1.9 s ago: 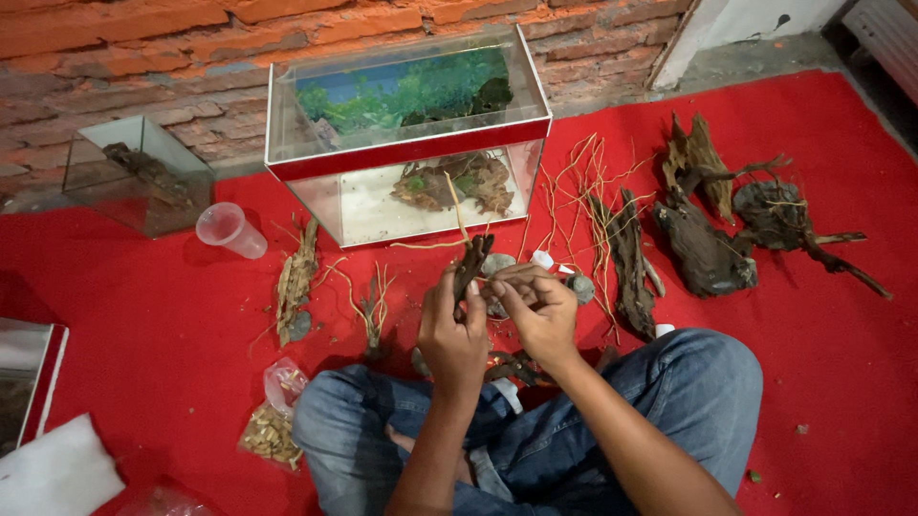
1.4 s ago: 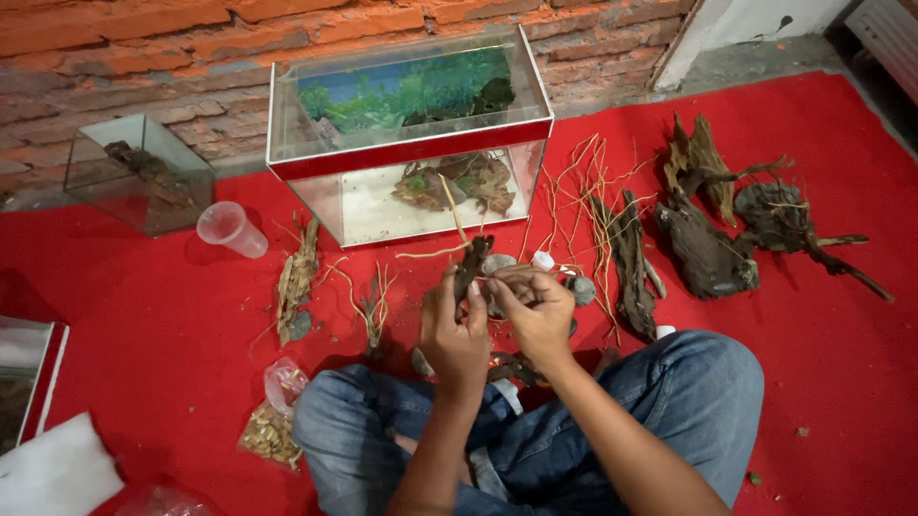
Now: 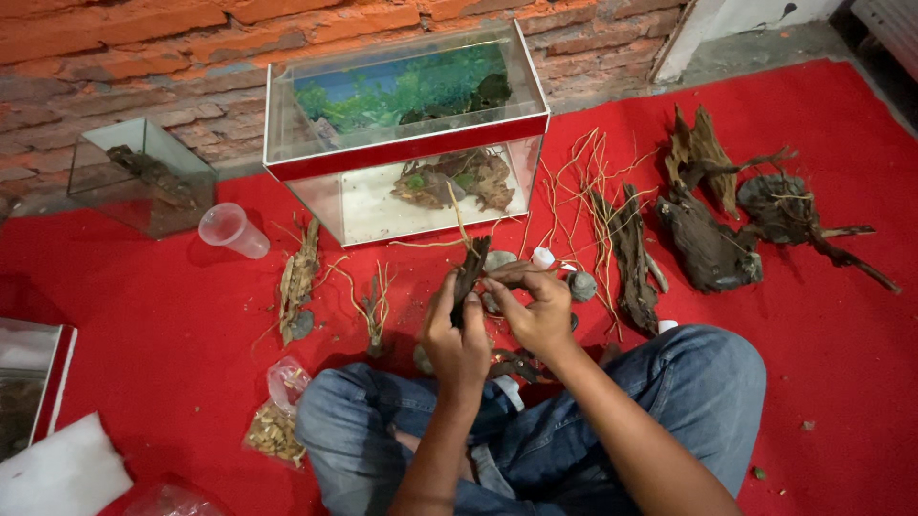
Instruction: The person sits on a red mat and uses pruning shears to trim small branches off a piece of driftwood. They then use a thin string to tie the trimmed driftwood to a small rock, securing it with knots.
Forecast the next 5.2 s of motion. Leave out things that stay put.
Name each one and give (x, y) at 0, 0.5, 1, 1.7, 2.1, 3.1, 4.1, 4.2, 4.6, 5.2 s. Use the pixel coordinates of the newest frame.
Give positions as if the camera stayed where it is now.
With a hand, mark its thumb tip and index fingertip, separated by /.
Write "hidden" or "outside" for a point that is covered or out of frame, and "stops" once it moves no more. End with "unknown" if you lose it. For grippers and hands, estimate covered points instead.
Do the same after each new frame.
dark curved driftwood with pale twigs: (468, 275) (466, 274) (473, 275) (404, 288) (376, 366) (387, 375) stops
pruning shears: (514, 364) (514, 364) (514, 364) (514, 364) (514, 364) (514, 364) (513, 339) (534, 317) (618, 276) (658, 297)
left hand: (467, 294)/(455, 272) (470, 294)/(453, 267) (475, 293)/(461, 264) (412, 294)/(411, 286) (368, 350)/(374, 341) (381, 368)/(389, 358) (386, 375)/(393, 358) stops
right hand: (489, 279)/(493, 283) (501, 277)/(502, 273) (493, 276)/(501, 280) (494, 263)/(501, 271) (504, 326)/(513, 325) (485, 346)/(489, 341) (519, 353)/(528, 345) (533, 329)/(530, 328) (597, 249)/(598, 251) (644, 277)/(652, 274)

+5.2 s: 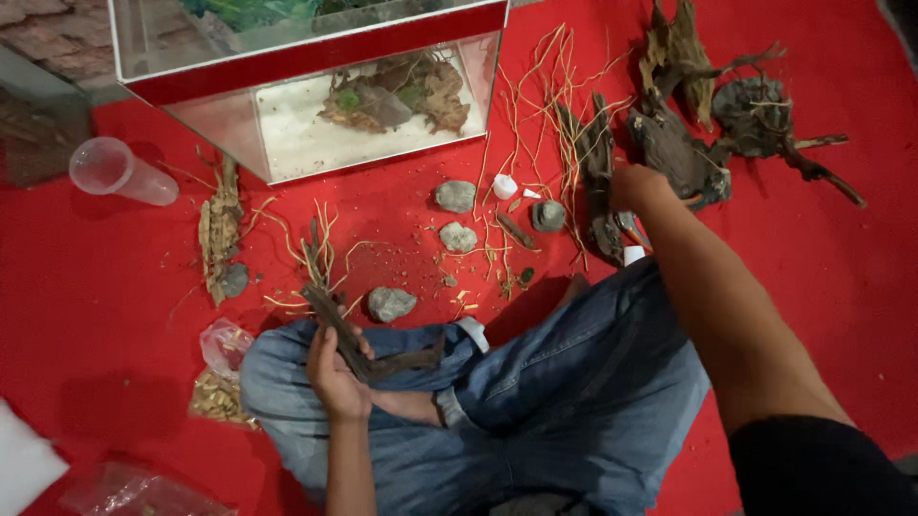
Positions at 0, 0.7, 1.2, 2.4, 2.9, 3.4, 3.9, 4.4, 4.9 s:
dark curved driftwood with pale twigs: (340, 330) (341, 329) (335, 316) (381, 225) (379, 230) (391, 224) (414, 252) (403, 254) (394, 251)
left hand: (331, 330)/(342, 309) (331, 330)/(342, 312) (360, 321)/(354, 314) (427, 222)/(384, 198) (426, 226)/(386, 205) (421, 231)/(368, 209) (435, 259)/(395, 234) (417, 253)/(382, 233) (406, 249)/(399, 237)
right hand: (612, 199)/(621, 195) (465, 290)/(473, 288) (438, 244)/(432, 245) (435, 222)/(433, 204) (431, 228)/(433, 219) (446, 210)/(445, 204) (522, 145)/(526, 144) (509, 156)/(511, 142) (454, 210)/(448, 196)

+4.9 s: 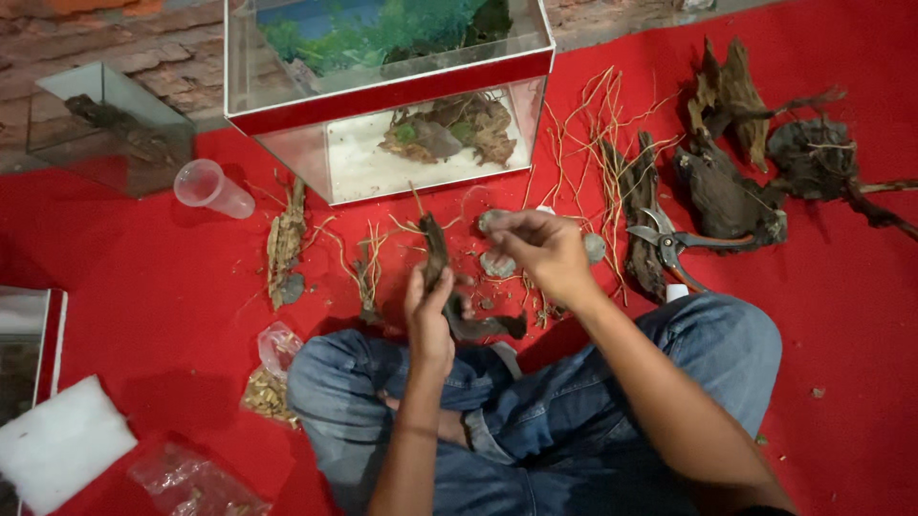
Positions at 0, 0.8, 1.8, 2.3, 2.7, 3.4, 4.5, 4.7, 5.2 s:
dark curved driftwood with pale twigs: (438, 272) (462, 272) (458, 274) (450, 276) (413, 294) (410, 300) (427, 285) (435, 280) (447, 282)
thin pale twig: hidden hidden hidden hidden hidden hidden (523, 242) (515, 239) (468, 271)
tiny pale wood chip: hidden (466, 260) (464, 260) (451, 261) (407, 273) (401, 278) (433, 272) (443, 269) (456, 270)
left hand: (448, 271)/(443, 260) (473, 278)/(467, 271) (470, 274)/(465, 269) (459, 281)/(449, 271) (417, 288)/(412, 293) (409, 293)/(408, 297) (438, 289)/(430, 285) (443, 287)/(431, 278) (456, 288)/(451, 281)
right hand: (495, 237)/(490, 224) (468, 260)/(468, 251) (465, 260)/(468, 254) (487, 241)/(482, 248) (538, 283)/(545, 273) (556, 287)/(558, 273) (527, 237)/(530, 231) (520, 229)/(522, 229) (471, 263)/(475, 259)

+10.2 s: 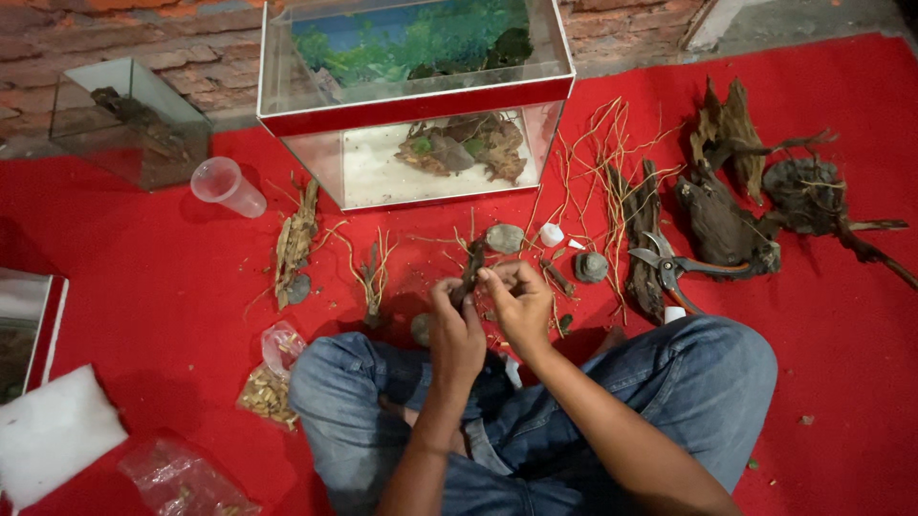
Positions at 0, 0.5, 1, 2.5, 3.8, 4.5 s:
left hand: (465, 298)/(458, 281) (469, 296)/(468, 275) (461, 299)/(454, 277) (473, 279)/(469, 253) (465, 273)/(469, 264) (468, 273)/(474, 268)
right hand: (486, 272)/(491, 273) (481, 272)/(486, 276) (465, 270)/(472, 275) (486, 256)/(491, 256) (468, 263)/(472, 263) (477, 255)/(480, 255)

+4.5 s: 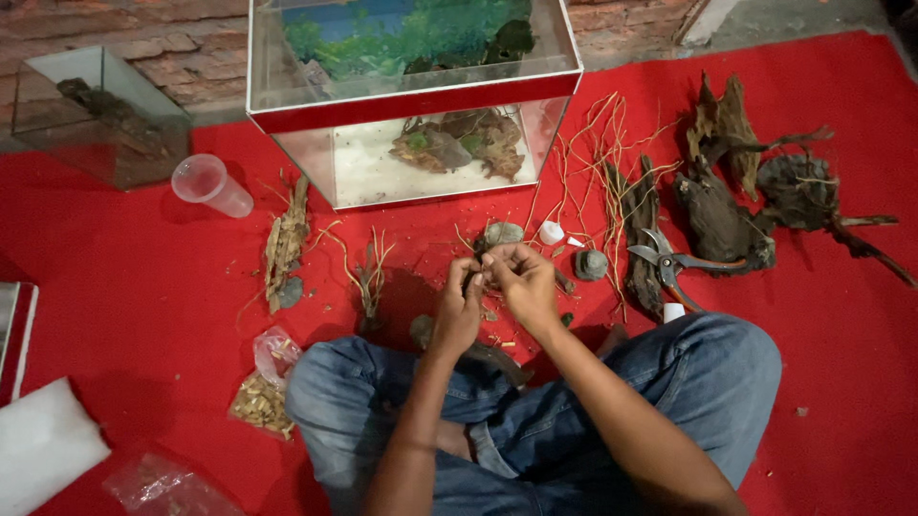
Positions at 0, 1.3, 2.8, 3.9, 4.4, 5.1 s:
dark curved driftwood with pale twigs: (475, 275) (472, 277) (480, 245) (540, 225) (484, 208) (499, 197)
thin pale twig: hidden hidden hidden (622, 189) (546, 160) (545, 153)
left hand: (475, 274)/(481, 269) (474, 295)/(470, 258) (480, 260)/(469, 226) (547, 252)/(514, 219) (498, 218)/(474, 185) (500, 200)/(503, 187)
right hand: (484, 256)/(487, 256) (489, 255)/(491, 254) (510, 229)/(514, 226) (631, 208)/(628, 200) (550, 168)/(554, 163) (542, 157)/(545, 154)

